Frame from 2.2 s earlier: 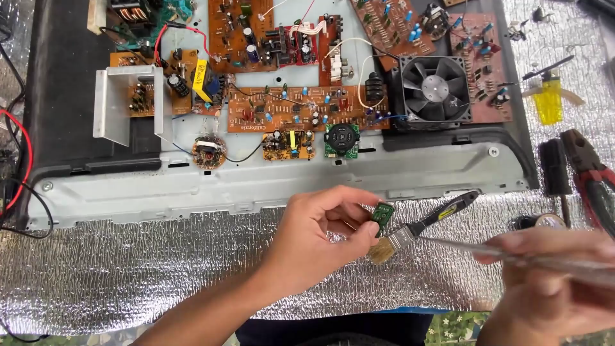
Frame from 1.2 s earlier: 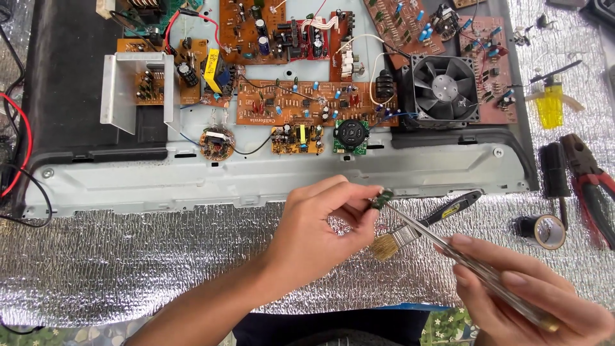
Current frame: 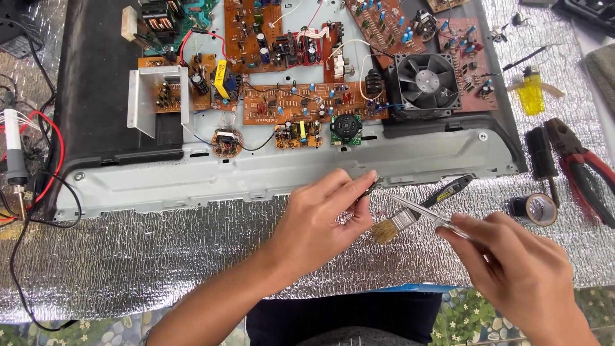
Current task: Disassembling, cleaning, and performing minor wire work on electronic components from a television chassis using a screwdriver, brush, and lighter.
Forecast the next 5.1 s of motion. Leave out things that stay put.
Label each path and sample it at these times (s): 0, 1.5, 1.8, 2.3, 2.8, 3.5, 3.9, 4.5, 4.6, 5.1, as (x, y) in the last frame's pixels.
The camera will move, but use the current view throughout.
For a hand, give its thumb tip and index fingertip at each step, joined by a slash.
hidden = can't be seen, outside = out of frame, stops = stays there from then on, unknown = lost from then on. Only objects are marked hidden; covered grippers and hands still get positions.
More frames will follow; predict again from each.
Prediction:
small green circuit board: (372, 185) (376, 186) (374, 190) (381, 189) (382, 186) (374, 190) (372, 191) (383, 195) stops
clear-handled screwdriver with brass cap: (456, 231) (450, 245) (445, 245) (447, 246) (446, 241) (441, 243) (456, 236) (471, 232) (472, 234) (461, 234)
left hand: (362, 203)/(377, 174) (368, 200)/(375, 177) (370, 202)/(378, 184) (377, 200)/(386, 183) (376, 203)/(379, 184) (375, 205)/(377, 186) (372, 209)/(374, 188) (383, 211)/(386, 191) stops
right hand: (447, 236)/(461, 224) (446, 254)/(466, 241) (439, 254)/(459, 244) (443, 252)/(463, 248) (446, 250)/(464, 246) (438, 250)/(449, 239) (474, 251)/(457, 228) (474, 249)/(490, 231) (475, 246)/(491, 231) (487, 268)/(472, 234)

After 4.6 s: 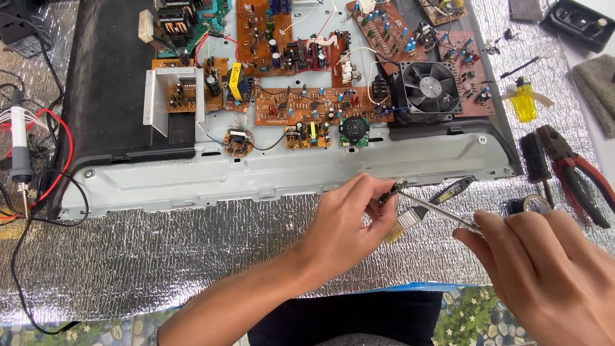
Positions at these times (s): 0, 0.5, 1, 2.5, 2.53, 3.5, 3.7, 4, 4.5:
small green circuit board: (392, 190) (391, 189) (397, 188) (397, 196) (397, 196) (411, 201) (414, 199) (413, 205) (418, 204)
clear-handled screwdriver with brass cap: (472, 229) (463, 228) (480, 230) (453, 241) (452, 240) (417, 271) (419, 255) (428, 279) (424, 271)
left hand: (392, 204)/(393, 186) (392, 203)/(394, 185) (400, 199)/(398, 185) (397, 207)/(396, 192) (397, 206)/(397, 192) (399, 206)/(406, 193) (406, 208)/(410, 192) (403, 210)/(413, 197) (405, 207)/(419, 196)
right hand: (476, 240)/(490, 225) (488, 260)/(473, 228) (484, 247)/(498, 230) (443, 247)/(451, 236) (439, 248)/(446, 237) (423, 260)/(396, 277) (411, 262)/(408, 234) (430, 258)/(401, 268) (429, 269)/(409, 231)

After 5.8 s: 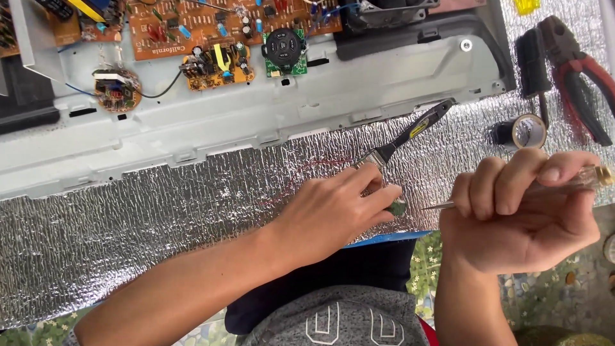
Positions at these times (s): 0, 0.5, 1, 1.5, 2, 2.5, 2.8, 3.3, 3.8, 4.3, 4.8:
small green circuit board: (396, 207) (401, 210) (401, 211) (401, 212) (398, 209) (400, 213) (401, 214) (399, 212) (401, 211) (416, 211) (402, 217)
clear-handled screwdriver with brass cap: (519, 191) (506, 198) (478, 216) (478, 223) (457, 232) (453, 240) (446, 251) (459, 233) (455, 235) (480, 249) (459, 256)
left hand: (386, 210)/(386, 192) (379, 206)/(400, 186) (382, 208)/(385, 201) (381, 211)/(385, 203) (379, 208)/(380, 200) (381, 209)/(384, 205) (383, 210)/(384, 206) (382, 208)/(388, 202) (382, 208)/(384, 204) outside (396, 227)/(392, 204)
right hand: (583, 190)/(545, 183) (594, 211)/(541, 193) (585, 226)/(499, 236) (571, 232)/(497, 247) (473, 274)/(461, 234) (464, 243)/(463, 251) (466, 259)/(450, 258) (491, 236)/(459, 234) (482, 251)/(465, 242) (505, 274)/(480, 253) (484, 274)/(456, 256)

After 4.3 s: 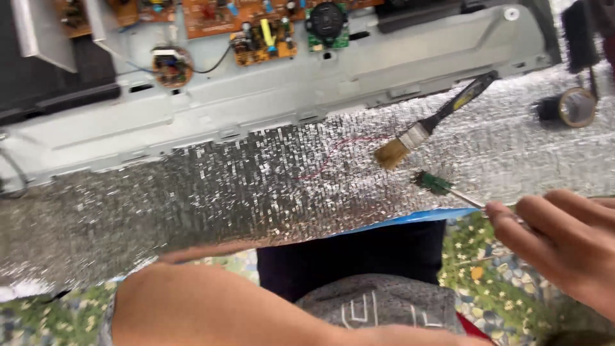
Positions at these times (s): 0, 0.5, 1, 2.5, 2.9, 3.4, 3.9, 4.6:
small green circuit board: (432, 183) (418, 190) (422, 186) (432, 183) (431, 185) (426, 186) (424, 185) (427, 175)
clear-handled screwdriver with brass cap: (500, 213) (479, 220) (470, 214) (475, 189) (488, 189) (489, 186) (493, 188) (492, 195)
left hand: (461, 338)/outside (416, 194)/(411, 170) (405, 175)/(409, 176) (411, 176)/(407, 177) (419, 180)/(408, 179) (420, 181)/(413, 178) (418, 183)/(419, 175) (425, 178)/(424, 171)
right hand: (527, 235)/(500, 216) (506, 236)/(477, 219) (469, 244)/(461, 218) (495, 187)/(495, 200) (514, 198)/(497, 197) (504, 196)/(494, 188) (511, 202)/(499, 191) (523, 215)/(495, 202)

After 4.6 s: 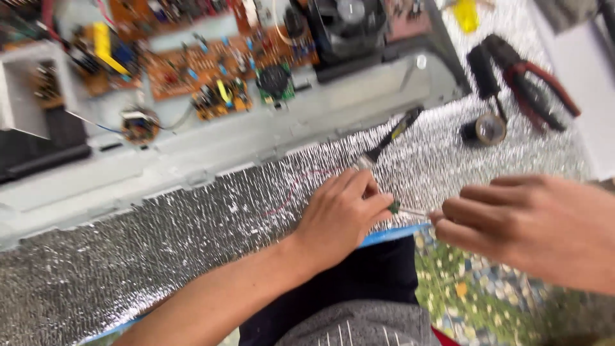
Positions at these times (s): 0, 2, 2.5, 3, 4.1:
clear-handled screwdriver with brass cap: (447, 220) (503, 223) (487, 228) (461, 237) (444, 229)
left hand: (385, 210)/(383, 205) (376, 202)/(368, 204) (358, 201)/(360, 192) outside (369, 197)/(365, 203)
right hand: (475, 236)/(449, 227) (504, 226)/(501, 229) unknown

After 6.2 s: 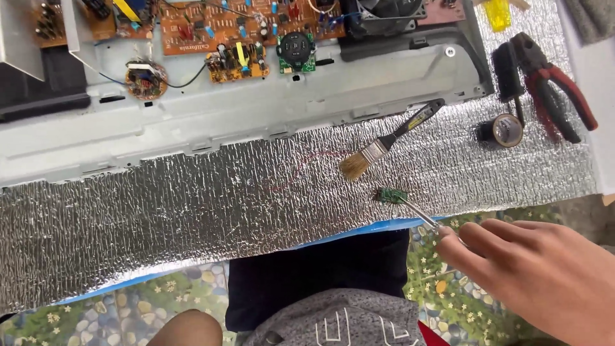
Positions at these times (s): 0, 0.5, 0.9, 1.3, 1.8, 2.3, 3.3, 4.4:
small green circuit board: (391, 195) (391, 195) (391, 195) (394, 196) (393, 200) (395, 199) (400, 196) (404, 203)
clear-handled screwdriver with brass cap: (448, 235) (446, 234) (443, 229) (450, 224) (453, 223) (451, 235) (437, 235) (465, 196)
right hand: (485, 277)/(455, 249) (484, 272)/(452, 245) (483, 260)/(452, 241) (497, 244)/(456, 235) (471, 227)/(470, 234) (468, 249)/(467, 251) (451, 267)/(451, 246) (548, 204)/(524, 217)

